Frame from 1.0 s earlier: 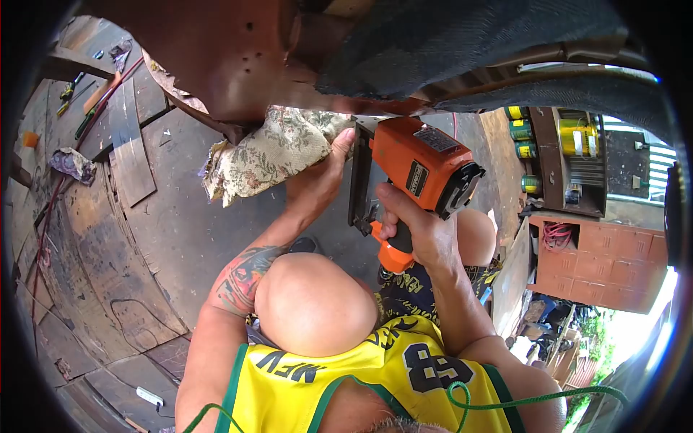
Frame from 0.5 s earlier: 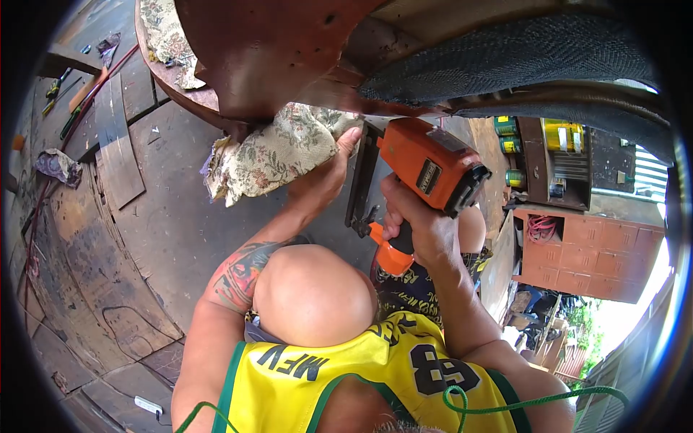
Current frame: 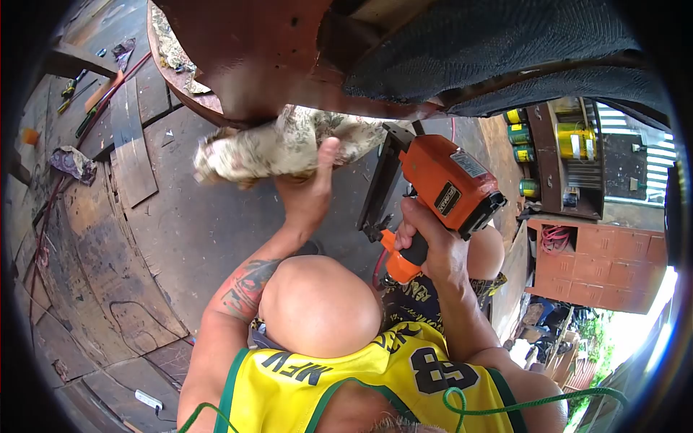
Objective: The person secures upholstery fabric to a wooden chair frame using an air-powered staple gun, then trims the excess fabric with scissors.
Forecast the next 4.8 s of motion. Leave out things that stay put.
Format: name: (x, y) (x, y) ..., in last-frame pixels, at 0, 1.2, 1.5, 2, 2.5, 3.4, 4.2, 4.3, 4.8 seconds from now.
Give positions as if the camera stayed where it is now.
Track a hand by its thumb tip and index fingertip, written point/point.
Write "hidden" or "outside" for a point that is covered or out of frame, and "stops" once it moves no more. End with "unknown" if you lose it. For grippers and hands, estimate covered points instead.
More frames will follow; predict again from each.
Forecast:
orange pneumatic staple gun: (435, 193) (407, 201) (407, 183) (397, 178) (401, 195) (388, 178) (401, 194) (399, 198) (370, 182)
cream floral upholstery fabric: (281, 147) (274, 144) (269, 149) (262, 150) (263, 150) (261, 150) (262, 150) (263, 148) (254, 147)
left hand: (336, 143)/(328, 133) (338, 133)/(336, 131) (335, 132)/(334, 130) (332, 133)/(333, 130) (331, 132)/(329, 131) (328, 134)/(326, 129) (326, 136)/(323, 130) (327, 136)/(323, 130) (304, 131)/(298, 126)
right hand: (404, 203)/(406, 202) (372, 214)/(379, 216) (368, 195)/(375, 197) (358, 189)/(363, 197) (364, 208)/(369, 208) (353, 194)/(353, 197) (363, 207)/(366, 205) (365, 211)/(367, 210) (336, 201)/(337, 205)

